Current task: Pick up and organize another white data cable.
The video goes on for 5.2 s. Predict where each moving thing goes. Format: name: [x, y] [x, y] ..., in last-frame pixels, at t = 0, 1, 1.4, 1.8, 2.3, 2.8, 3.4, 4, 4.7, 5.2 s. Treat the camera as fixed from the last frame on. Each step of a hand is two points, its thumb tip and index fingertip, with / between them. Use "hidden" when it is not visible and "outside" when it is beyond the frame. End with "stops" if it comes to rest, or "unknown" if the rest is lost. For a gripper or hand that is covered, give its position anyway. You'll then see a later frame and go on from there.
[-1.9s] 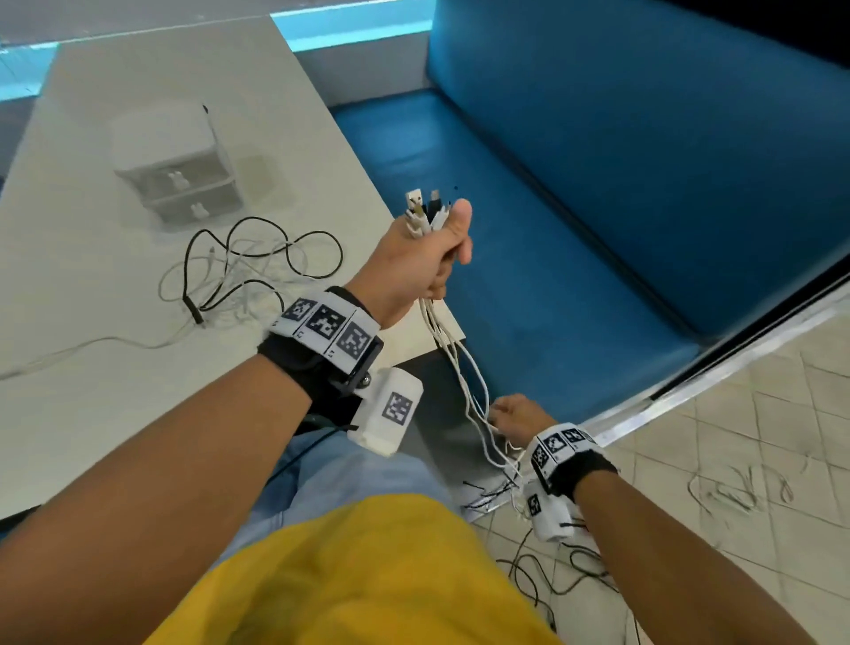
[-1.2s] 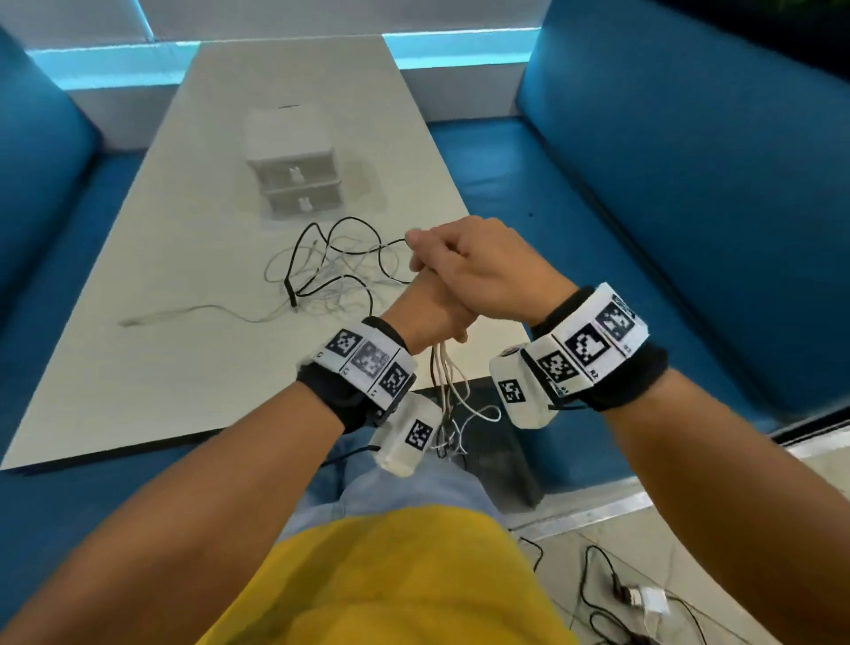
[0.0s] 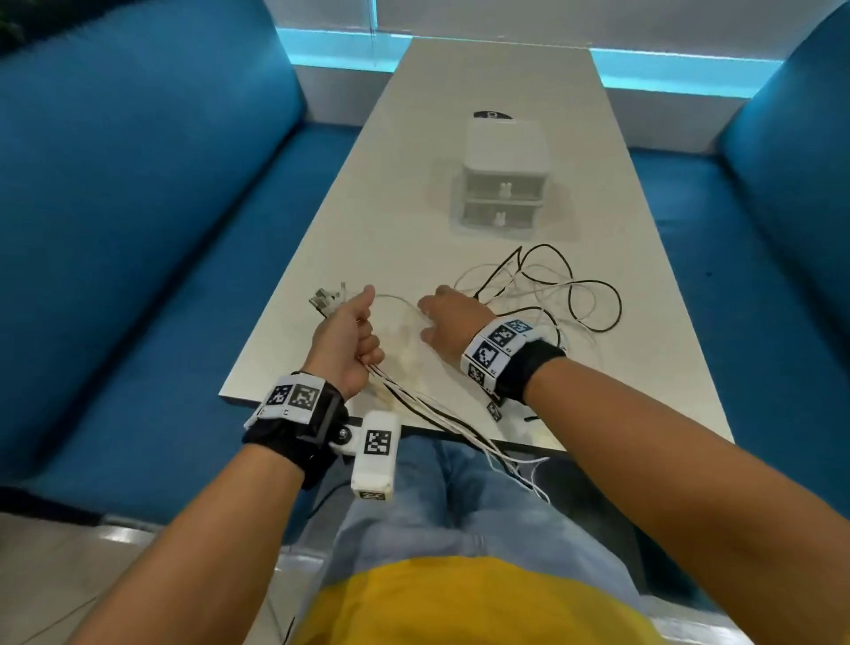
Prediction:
bundle of white and black data cables: [392, 386] [419, 379] [444, 391] [447, 391] [435, 354] [469, 316] [481, 325] [501, 320] [478, 341] [510, 353]
white data cable: [422, 307] [462, 368] [461, 370] [473, 372] [490, 339] [581, 263] [629, 234] [630, 225] [817, 206] [678, 411]
left hand: [374, 293]/[360, 316] [370, 288]/[392, 314] [411, 286]/[438, 306] [445, 288]/[463, 305] [392, 239]/[412, 290] [494, 225]/[511, 211] [541, 260]/[534, 246] [566, 224]/[573, 240] [548, 275]/[546, 294] [596, 324]/[586, 324]
right hand: [422, 326]/[423, 311] [479, 360]/[482, 367] [420, 310]/[414, 302] [447, 293]/[446, 293] [501, 389]/[501, 372] [558, 233]/[545, 219] [601, 202]/[600, 192] [538, 303]/[532, 311] [637, 276]/[624, 247] [631, 295]/[607, 317]

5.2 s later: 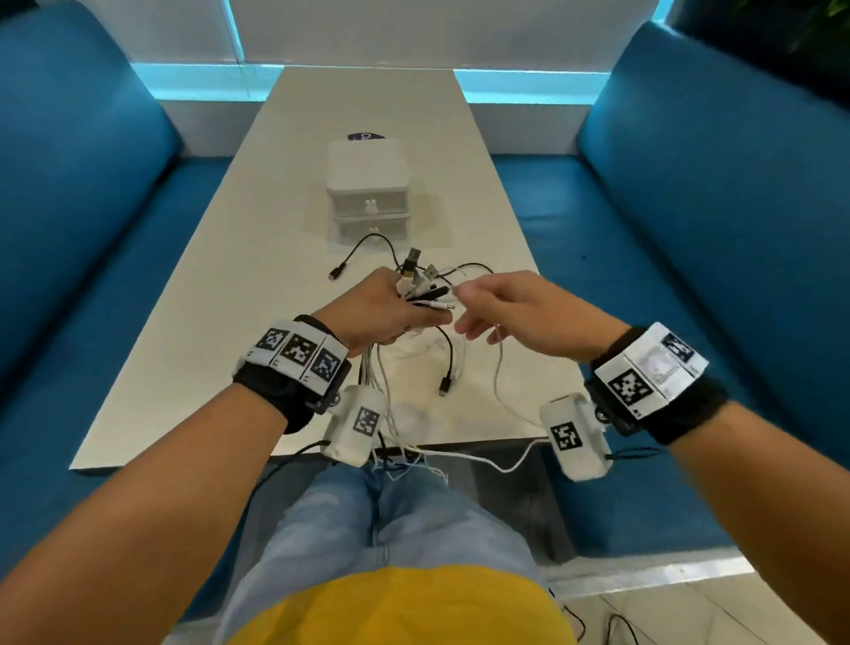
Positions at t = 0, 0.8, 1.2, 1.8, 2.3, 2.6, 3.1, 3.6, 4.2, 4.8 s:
bundle of white and black data cables: [369, 362] [450, 363] [464, 366] [512, 398] [590, 402] [592, 413] [599, 440] [558, 430] [549, 413] [469, 328]
white data cable: [498, 386] [518, 402] [528, 402] [598, 444] [627, 445] [643, 576] hidden hidden hidden hidden
left hand: [446, 320]/[430, 321] [470, 280]/[483, 280] [489, 280]/[499, 281] [601, 317]/[578, 324] [648, 299]/[630, 327] [661, 333]/[648, 340] [678, 394]/[686, 403] [598, 344]/[595, 347] [598, 312]/[613, 328] [472, 229]/[456, 282]
right hand: [460, 289]/[450, 312] [478, 345]/[469, 363] [506, 378]/[493, 382] [574, 375]/[559, 375] [631, 433]/[620, 438] [633, 530]/[629, 521] [705, 318]/[659, 313] [586, 296]/[602, 332] [572, 284]/[586, 330] [489, 309]/[467, 358]

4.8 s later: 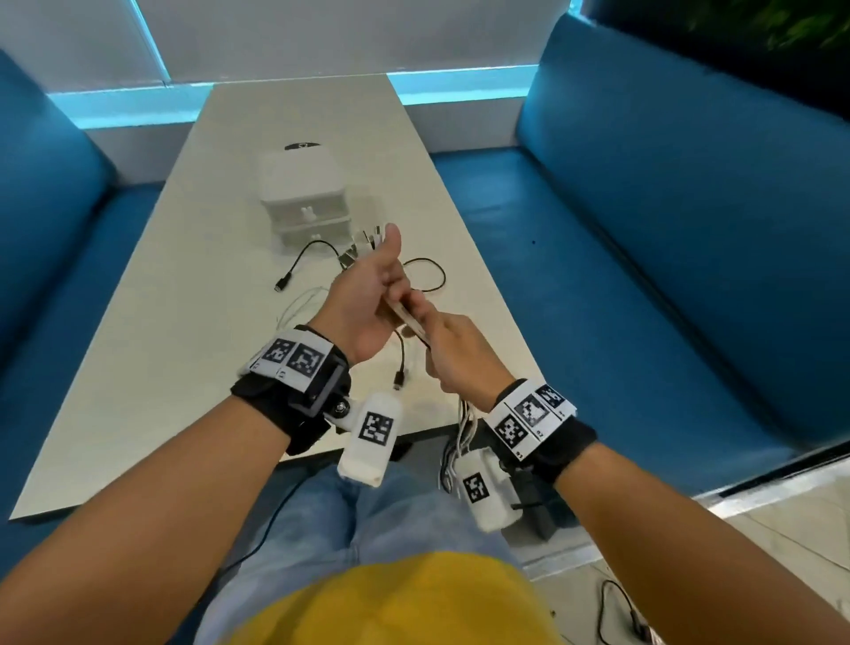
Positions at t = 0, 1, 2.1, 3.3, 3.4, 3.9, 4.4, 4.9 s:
bundle of white and black data cables: [405, 318] [314, 388] [320, 381] [307, 388] [312, 389] [301, 394] [311, 390] [305, 385]
black data cable: [339, 255] [359, 278] [336, 256] [399, 237] [387, 264] [416, 219] [364, 284] [432, 344]
left hand: [394, 221]/[382, 274] [328, 314]/[308, 313] [358, 301]/[348, 310] [340, 303]/[332, 321] [347, 303]/[342, 318] [325, 299]/[321, 316] [348, 299]/[344, 316] [344, 297]/[334, 310]
right hand: [423, 297]/[410, 348] [387, 358]/[383, 357] [361, 298]/[345, 278] [413, 206]/[399, 169] [370, 267]/[351, 220] [406, 206]/[406, 163] [353, 278]/[346, 280] [345, 298]/[337, 277]

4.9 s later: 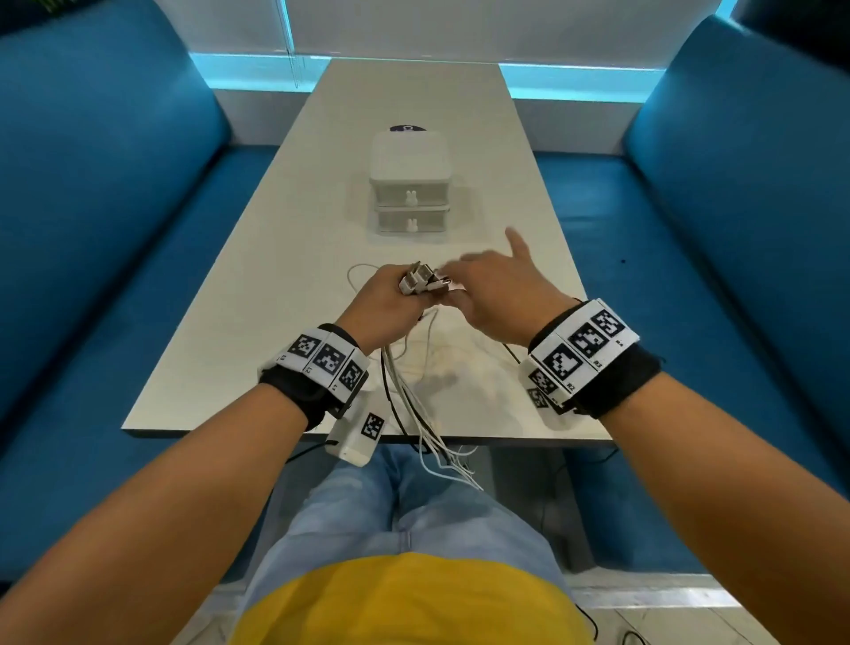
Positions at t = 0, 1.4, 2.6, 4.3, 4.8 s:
bundle of white and black data cables: [392, 367] [575, 377] [656, 502] [560, 429] [341, 388]
black data cable: [509, 350] [650, 416] [655, 617] [585, 422] [414, 401]
left hand: [444, 289]/[433, 300] [650, 261]/[623, 282] [759, 424]/[739, 465] [637, 343]/[604, 309] [360, 291]/[325, 306]
right hand: [445, 290]/[439, 267] [667, 459]/[707, 496] [676, 513]/[672, 530] [576, 253]/[547, 306] [440, 348]/[413, 345]

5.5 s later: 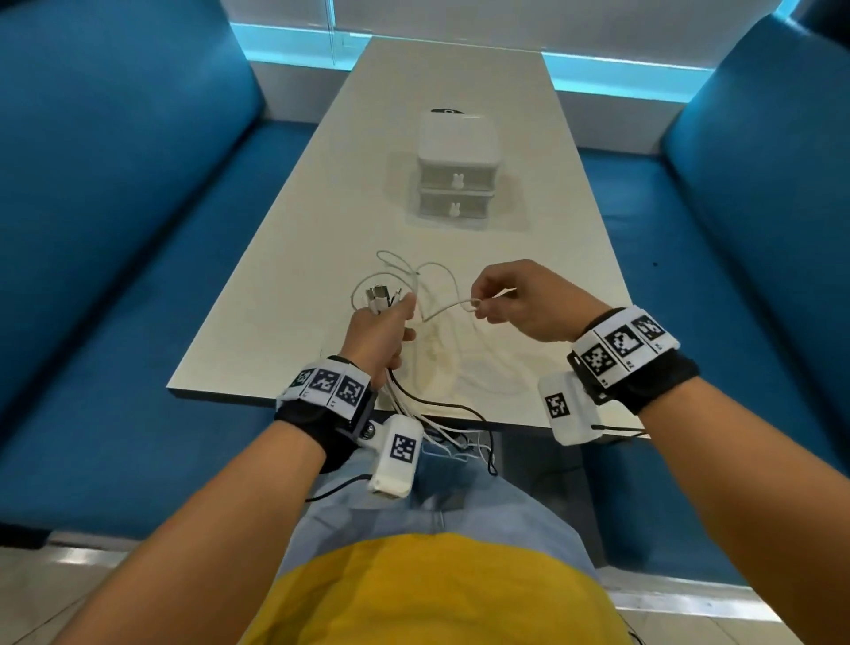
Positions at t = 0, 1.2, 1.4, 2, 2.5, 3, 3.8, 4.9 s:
bundle of white and black data cables: [396, 388] [411, 366] [416, 365] [432, 350] [457, 336] [446, 328] [517, 349] [734, 490]
black data cable: [452, 406] [462, 394] [468, 394] [475, 384] [497, 376] [492, 365] [548, 396] hidden
white data cable: [438, 303] [487, 286] [496, 298] [479, 318] [493, 322] [531, 321] [528, 318] [807, 537]
left hand: [410, 295]/[412, 315] [437, 288]/[427, 271] [443, 289]/[438, 269] [458, 262]/[459, 250] [480, 228]/[477, 258] [488, 210]/[474, 227] [608, 292]/[604, 311] outside
right hand: [480, 309]/[476, 309] [503, 322]/[510, 285] [505, 301]/[509, 274] [473, 281]/[482, 300] [484, 296]/[483, 318] [554, 309]/[557, 325] [524, 354]/[521, 333] [686, 583]/[662, 549]

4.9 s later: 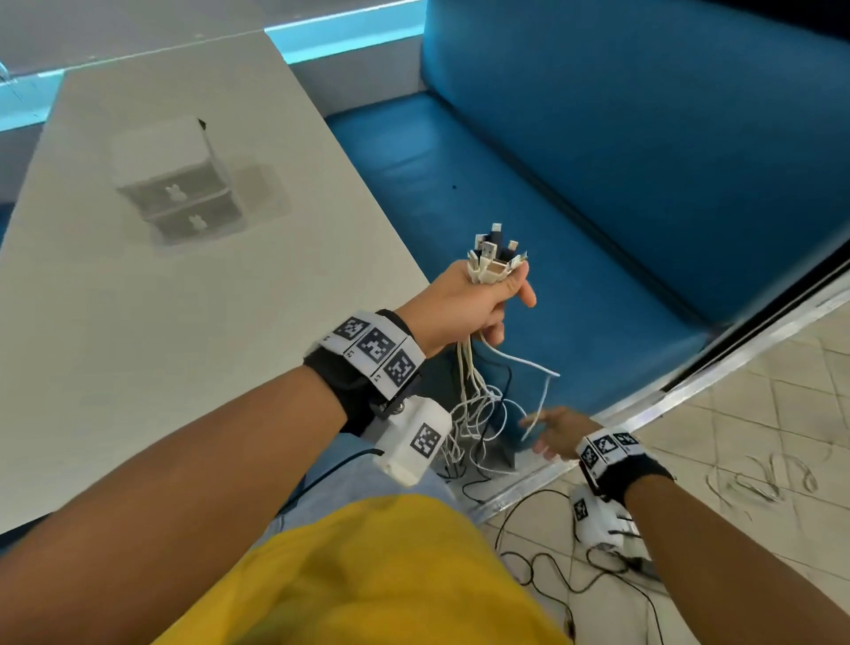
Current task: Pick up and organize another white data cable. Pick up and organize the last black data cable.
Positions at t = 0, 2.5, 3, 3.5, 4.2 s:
bundle of white and black data cables: [466, 359] [437, 337] [439, 275] [467, 320] [307, 242]
left hand: [525, 265]/[530, 304] [502, 246]/[495, 220] [463, 145]/[427, 176] [497, 188]/[455, 215] [292, 186]/[295, 218]
right hand: [540, 438]/[518, 422] [428, 154]/[430, 216] [441, 243]/[422, 303] [501, 429]/[506, 374] [324, 241]/[345, 268]

